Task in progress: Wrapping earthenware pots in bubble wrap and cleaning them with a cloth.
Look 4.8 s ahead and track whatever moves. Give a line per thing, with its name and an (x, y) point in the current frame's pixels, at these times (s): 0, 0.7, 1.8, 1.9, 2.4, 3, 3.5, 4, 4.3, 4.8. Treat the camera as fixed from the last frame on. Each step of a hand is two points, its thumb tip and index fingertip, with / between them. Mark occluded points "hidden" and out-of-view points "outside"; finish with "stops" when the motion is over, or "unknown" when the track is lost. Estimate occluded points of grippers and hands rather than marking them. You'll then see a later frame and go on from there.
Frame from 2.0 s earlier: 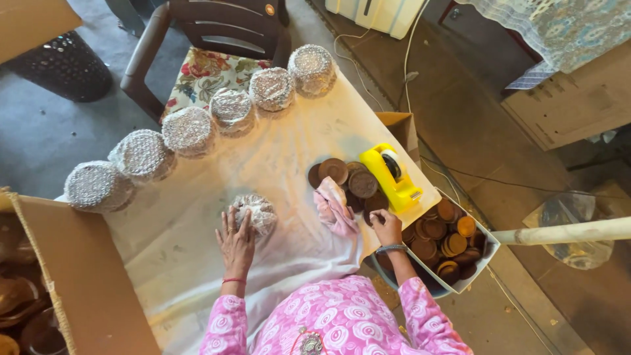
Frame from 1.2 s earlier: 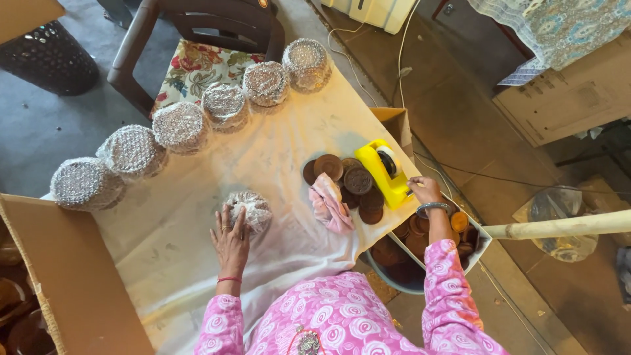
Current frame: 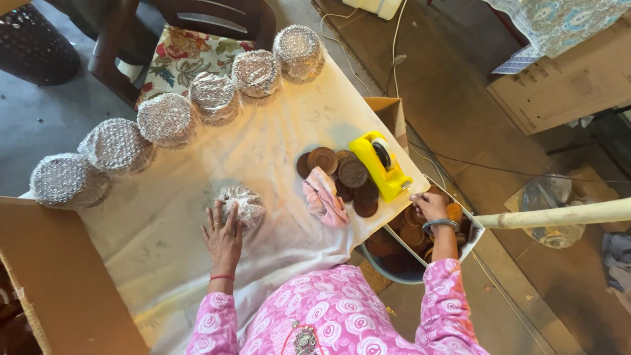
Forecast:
right hand: (411, 196)/(409, 199) (311, 201)/(309, 201) (239, 190)/(245, 187) (240, 191)/(244, 189) (240, 194)/(251, 187) (254, 201)/(272, 191) (382, 189)/(383, 189) (403, 173)/(407, 171) (406, 168)/(408, 169) (416, 190)/(416, 188)

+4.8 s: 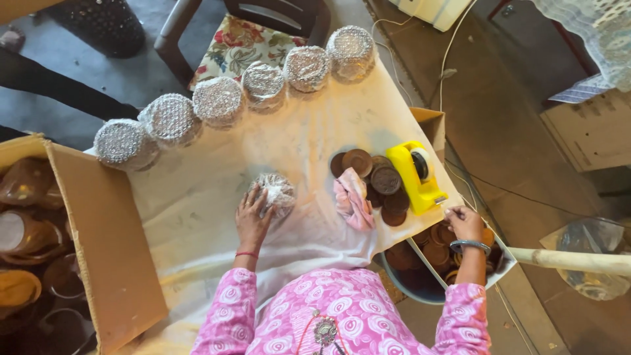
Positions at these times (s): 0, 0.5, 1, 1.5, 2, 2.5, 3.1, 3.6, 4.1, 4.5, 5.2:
bubble-wrapped pot: (273, 195) (272, 197) (274, 192) (272, 194) (275, 193) (278, 191) (278, 192) (280, 191) (274, 196) (249, 218) (293, 219)
left hand: (276, 207)/(266, 191) (275, 208)/(265, 191) (277, 205)/(267, 187) (279, 205)/(270, 187) (280, 206)/(271, 188) (281, 205)/(271, 187) (280, 205)/(271, 187) (282, 205)/(273, 187) (253, 204)/(260, 201) (212, 218)/(241, 198) (264, 213)/(278, 212)
right hand: (447, 211)/(447, 209) (439, 207)/(438, 208) (356, 213)/(357, 211) (272, 191)/(279, 188) (281, 193)/(289, 184) (284, 193)/(305, 187) (299, 178)/(308, 175) (286, 184)/(296, 168) (283, 193)/(288, 178) (275, 219)/(278, 201) (302, 214)/(300, 209)

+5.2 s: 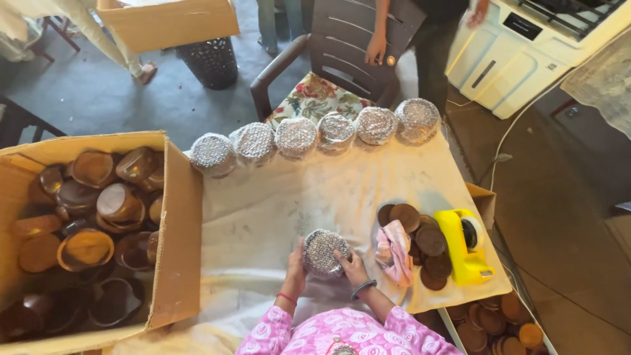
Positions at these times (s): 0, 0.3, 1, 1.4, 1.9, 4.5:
bubble-wrapped pot: (326, 253) (323, 255) (327, 256) (327, 255) (329, 251) (424, 121)
left hand: (302, 241)/(314, 243) (305, 246)/(312, 246) (275, 254)/(286, 256) (274, 262)/(287, 263) (273, 259)/(287, 258) (283, 263)/(291, 271)
right hand: (336, 250)/(335, 246) (337, 252)/(337, 248) (339, 253)/(339, 256) (340, 254)/(345, 252) (343, 250)/(346, 253) (435, 128)/(437, 133)

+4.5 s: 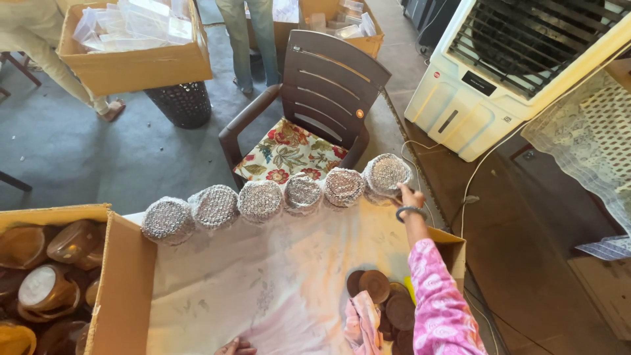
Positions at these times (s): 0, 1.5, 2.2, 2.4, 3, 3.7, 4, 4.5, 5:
bubble-wrapped pot: (387, 176) (146, 204) stops
pink cloth: (363, 323) (363, 323) (363, 323) (363, 323) (354, 308) (328, 249) (216, 324) (321, 307) (329, 300)
left hand: (241, 331)/(251, 338) (245, 330)/(254, 333) (239, 337)/(249, 339) (233, 333)/(244, 336) (236, 327)/(245, 331) (251, 346)/(258, 342) outside (76, 353)/(85, 336) (83, 330)/(59, 314)
right hand: (398, 182)/(401, 186) (171, 210)/(179, 206) (252, 269)/(256, 266) (305, 283)/(311, 275) (334, 314)/(330, 296) (326, 247)/(328, 234) (225, 307)/(222, 310) (313, 303)/(311, 293) (316, 313)/(317, 296)

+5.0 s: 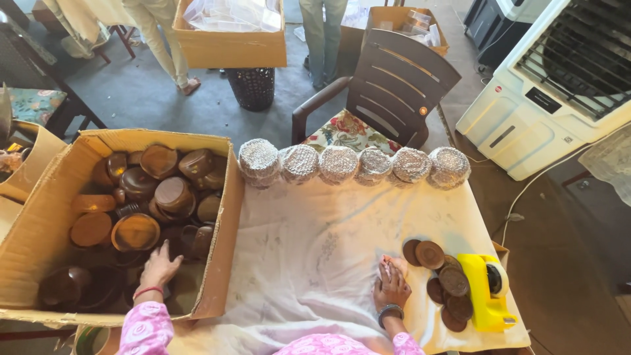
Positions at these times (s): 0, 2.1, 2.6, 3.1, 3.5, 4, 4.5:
pink cloth: (391, 270) (388, 264) (392, 267) (385, 268) (380, 303) (341, 243) (332, 237)
brown earthenware bowl: (63, 288) (86, 275) (107, 259) (192, 233) (332, 239) (330, 250) (327, 253)
left hand: (184, 253)/(166, 238) (138, 279)/(138, 281) (97, 246)/(102, 246) (185, 227)/(195, 221) (329, 240)/(334, 238) (330, 247)/(336, 245) (325, 249)/(331, 246)
right hand: (379, 278)/(382, 263) (394, 272)/(396, 260) (387, 274)/(391, 260) (373, 274)/(381, 260) (374, 303)/(373, 288) (333, 252)/(334, 237) (328, 240)/(332, 228)

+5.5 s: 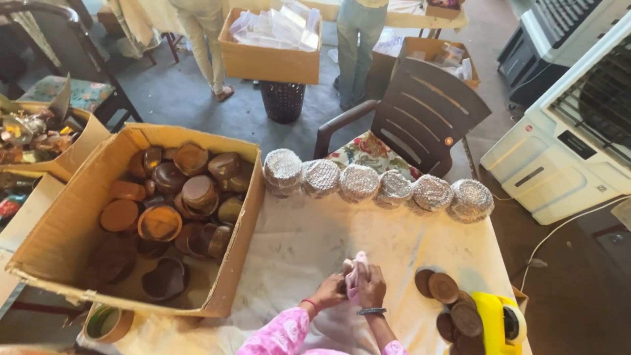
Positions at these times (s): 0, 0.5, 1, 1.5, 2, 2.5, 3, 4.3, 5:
pink cloth: (356, 274) (356, 268) (356, 273) (359, 280) (348, 264) (358, 275) (346, 262) (333, 249) (339, 273)
brown earthenware bowl: (347, 277) (346, 278) (345, 283) (344, 272) (342, 260) (341, 270) (338, 262) (342, 256) (337, 263)
left hand: (353, 294)/(350, 284) (351, 296)/(346, 289) (348, 303)/(347, 295) (349, 290)/(357, 280) (343, 282)/(348, 274) (348, 294)/(343, 279) (343, 287)/(343, 282) (331, 254)/(324, 240) (330, 251)/(342, 249)
right hand: (360, 264)/(360, 268) (356, 252)/(354, 256) (357, 258)/(352, 260) (361, 264)/(358, 262) (344, 256)/(347, 247) (365, 260)/(364, 260) (342, 265)/(345, 244) (336, 264)/(342, 246) (342, 269)/(340, 255)

